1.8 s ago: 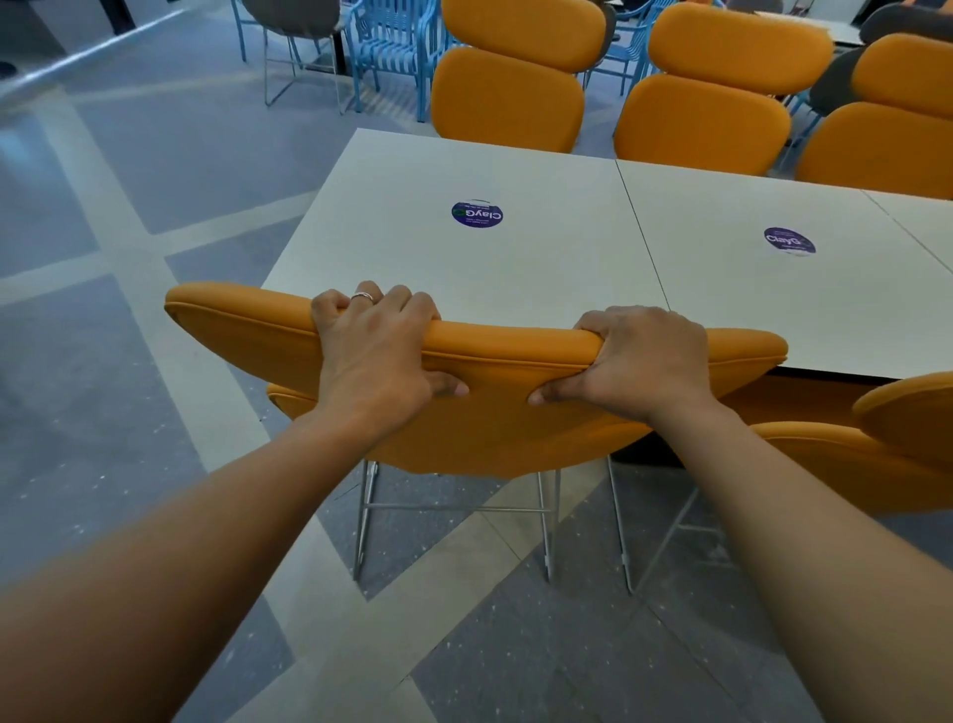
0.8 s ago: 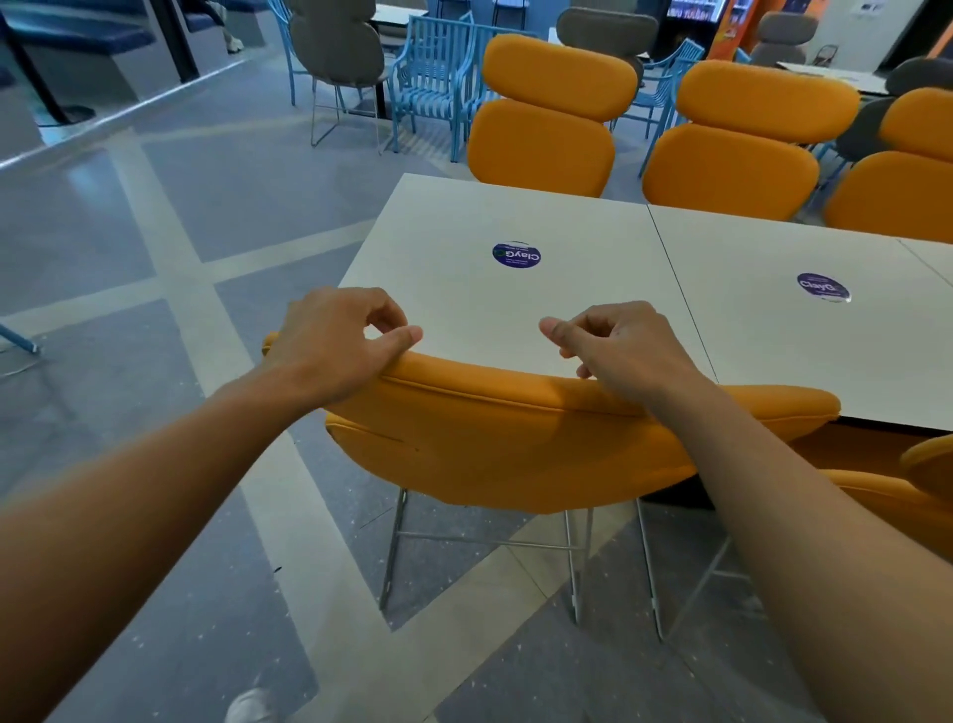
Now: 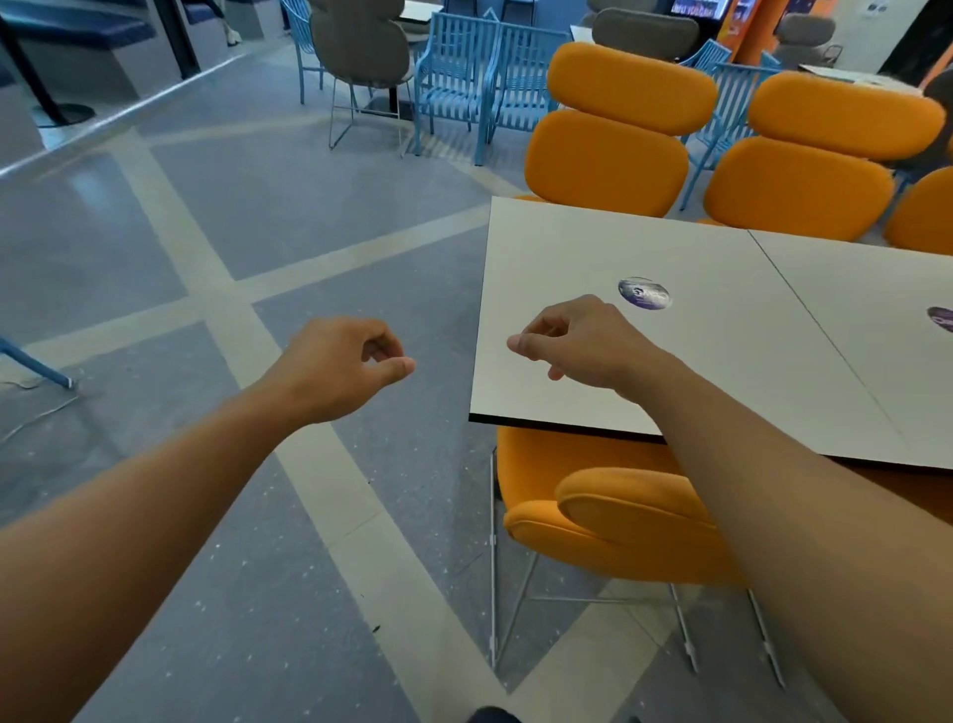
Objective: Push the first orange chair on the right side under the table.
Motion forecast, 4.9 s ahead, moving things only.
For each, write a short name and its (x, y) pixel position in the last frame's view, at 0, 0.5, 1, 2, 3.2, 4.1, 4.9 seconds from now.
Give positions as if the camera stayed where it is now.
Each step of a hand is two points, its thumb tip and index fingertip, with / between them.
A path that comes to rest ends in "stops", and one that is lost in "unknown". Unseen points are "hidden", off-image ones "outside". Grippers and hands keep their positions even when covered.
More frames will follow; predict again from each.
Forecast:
left hand: (415, 361)/(400, 359) (380, 268)/(373, 272) (368, 184)/(363, 187) (357, 108)/(356, 110) (437, 64)/(443, 65) (507, 56)/(514, 57) (577, 60)/(584, 64)
right hand: (510, 332)/(519, 345) (441, 272)/(451, 284) (420, 201)/(426, 212) (398, 128)/(401, 134) (460, 78)/(472, 80) (519, 71)/(529, 75) (583, 71)/(593, 75)

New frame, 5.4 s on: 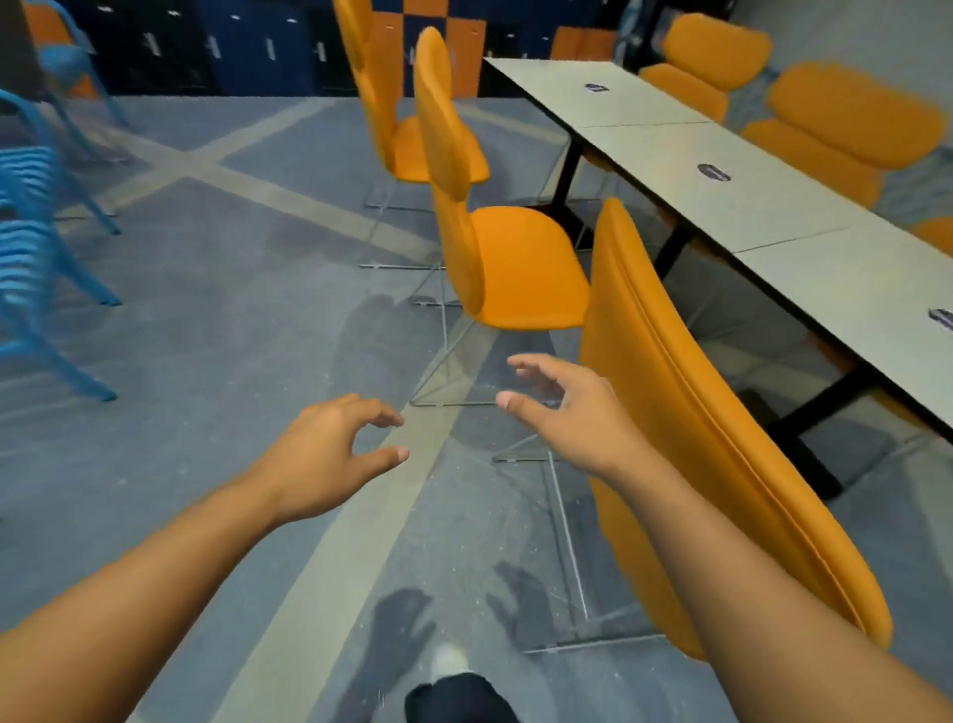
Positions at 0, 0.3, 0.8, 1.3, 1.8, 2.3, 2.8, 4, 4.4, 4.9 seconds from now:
orange padded chair: (707, 455) (707, 455) (656, 440) (645, 430) (660, 435) (685, 443) (739, 457) (842, 444) (849, 450) (840, 446)
left hand: (408, 451)/(403, 419) (480, 365)/(480, 342) (611, 289)/(630, 253) (632, 316)/(678, 281) (636, 331)/(672, 294) (666, 339)/(696, 302) (744, 373)/(761, 325) (909, 391)/(895, 339) (913, 400)/(901, 348) (889, 384)/(856, 337)
right hand: (501, 393)/(507, 356) (594, 282)/(607, 248) (635, 315)/(661, 304) (656, 351)/(699, 361) (654, 371)/(736, 416) (691, 375)/(771, 424) (786, 412)/(870, 456) outside outside (948, 451)/outside

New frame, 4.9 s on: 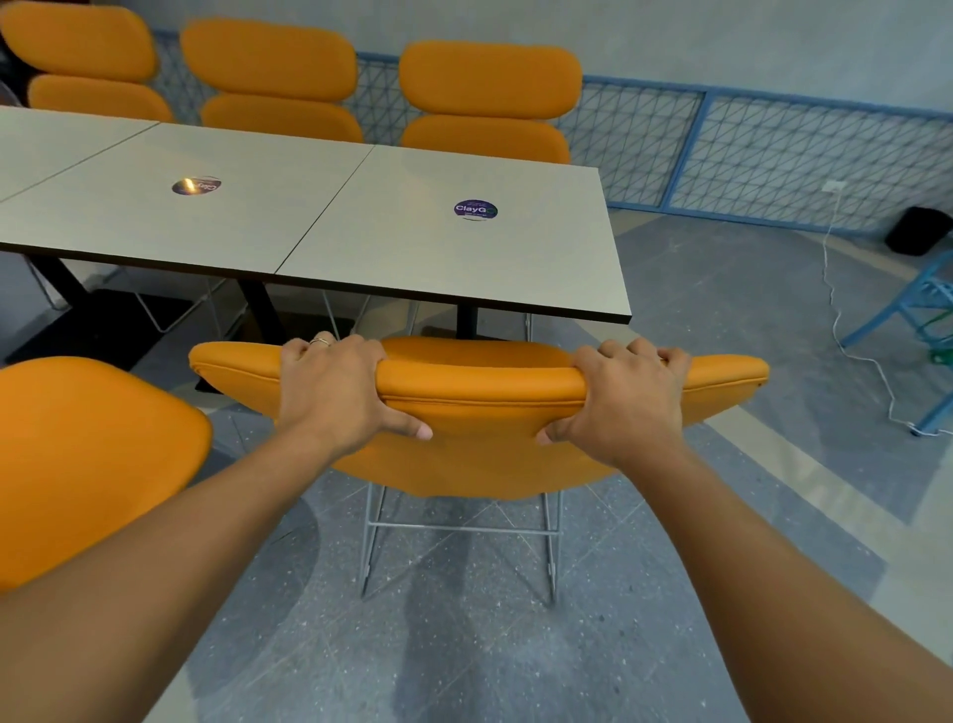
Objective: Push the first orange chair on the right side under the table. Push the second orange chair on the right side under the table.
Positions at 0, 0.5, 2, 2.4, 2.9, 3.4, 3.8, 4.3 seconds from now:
orange padded chair: (479, 425) (485, 426) (450, 343) (453, 327) (455, 327) (277, 353) stops
left hand: (440, 429)/(383, 383) (458, 429)/(393, 389) (399, 305)/(357, 275) (406, 286)/(368, 254) (393, 274)/(376, 241) (245, 282)/(237, 271) outside outside
right hand: (530, 432)/(571, 375) (543, 423)/(577, 364) (471, 312)/(509, 276) (475, 290)/(509, 260) (460, 286)/(491, 255) (272, 267)/(281, 265) (104, 415)/(123, 400) outside

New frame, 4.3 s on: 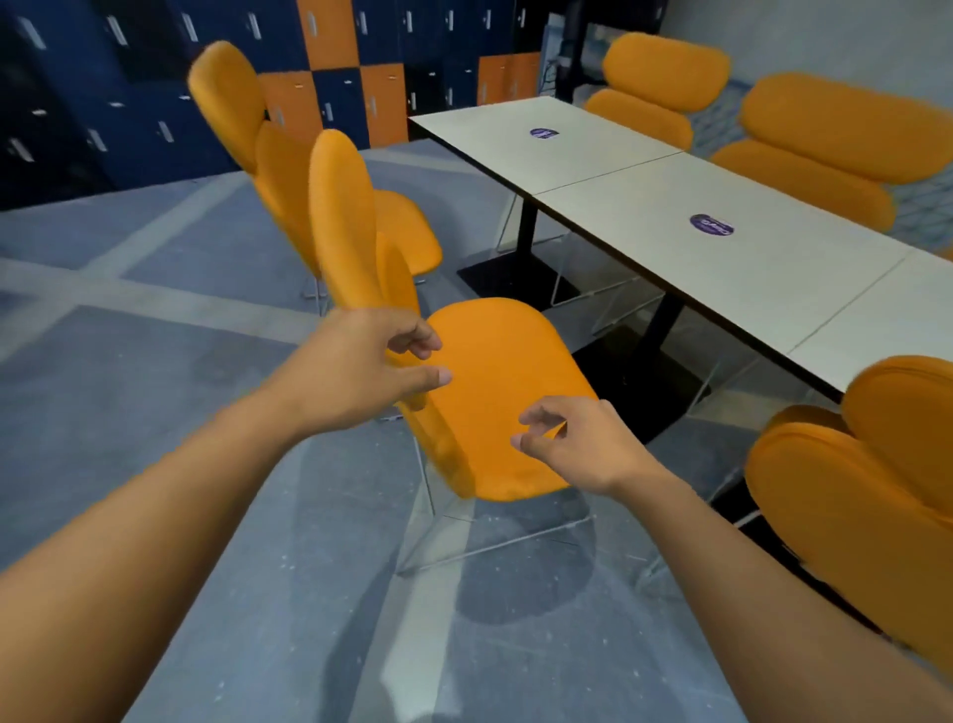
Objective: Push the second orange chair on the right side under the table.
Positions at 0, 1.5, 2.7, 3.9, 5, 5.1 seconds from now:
orange padded chair: (380, 291) (391, 310) (438, 315) (541, 299) (525, 293) (530, 292)
left hand: (452, 377)/(443, 349) (292, 189)/(305, 167) (351, 229)/(385, 203) (513, 229)/(512, 197) (475, 214)/(489, 182) (480, 210)/(493, 178)
right hand: (512, 431)/(518, 416) (302, 240)/(328, 217) (349, 233)/(415, 254) (527, 225)/(580, 239) (489, 228)/(558, 242) (496, 226)/(563, 236)

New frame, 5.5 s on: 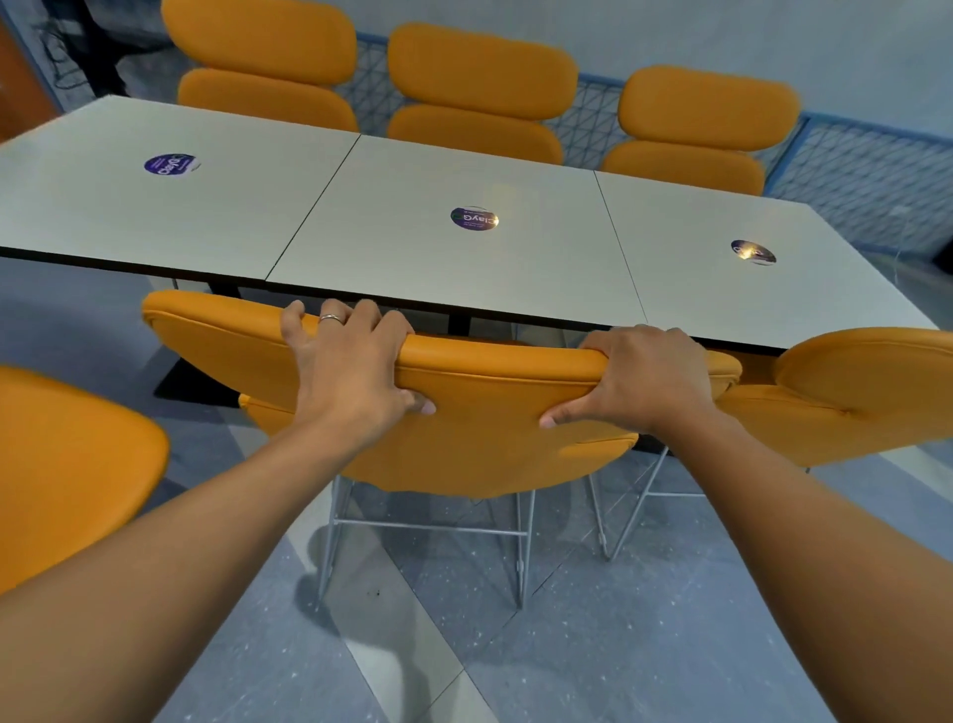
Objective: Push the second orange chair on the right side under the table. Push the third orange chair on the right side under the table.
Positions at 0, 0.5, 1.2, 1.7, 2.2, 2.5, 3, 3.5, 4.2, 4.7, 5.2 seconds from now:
orange padded chair: (469, 410) (483, 355) (488, 344) (361, 351) stops
orange padded chair: (60, 470) (60, 470) (60, 470) (60, 470) (60, 470) (60, 470) (60, 470) (60, 470) (60, 470) outside outside
left hand: (440, 396)/(408, 334) (474, 330)/(439, 284) (480, 319)/(453, 264) (451, 305)/(435, 257) (224, 470)/(211, 442) outside outside unknown
right hand: (533, 417)/(576, 357) (557, 341)/(588, 303) (563, 325)/(587, 285) (539, 279)/(542, 265) (362, 462)/(370, 440) (154, 668)/(181, 610) outside outside outside unknown

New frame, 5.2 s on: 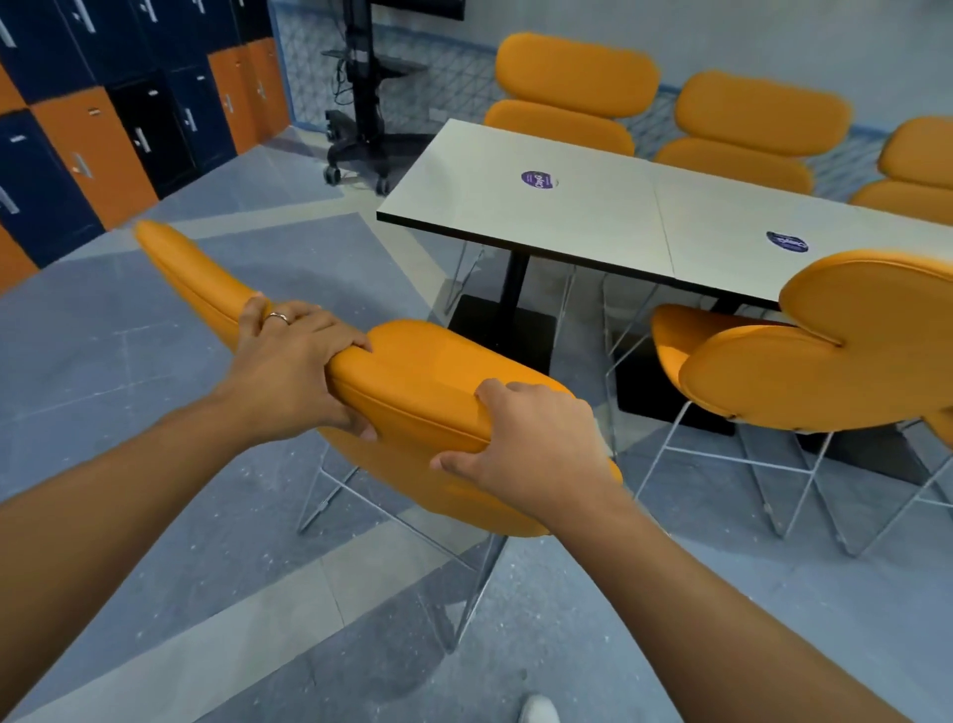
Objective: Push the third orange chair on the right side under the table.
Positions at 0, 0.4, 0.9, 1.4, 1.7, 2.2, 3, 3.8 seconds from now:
orange padded chair: (402, 425) (439, 415) (464, 390) (483, 358) (493, 346) (494, 346) (470, 341) (500, 316)
left hand: (377, 439)/(371, 351) (441, 403)/(426, 334) (533, 359)/(504, 302) (571, 314)/(540, 269) (568, 301)/(540, 259) (477, 299)/(454, 232) (426, 282)/(420, 236) (479, 250)/(465, 211)
right hand: (428, 454)/(483, 419) (502, 419)/(546, 383) (593, 358)/(626, 334) (625, 306)/(651, 295) (618, 298)/(643, 286) (599, 311)/(620, 274) (513, 296)/(570, 287) (564, 270)/(602, 249)

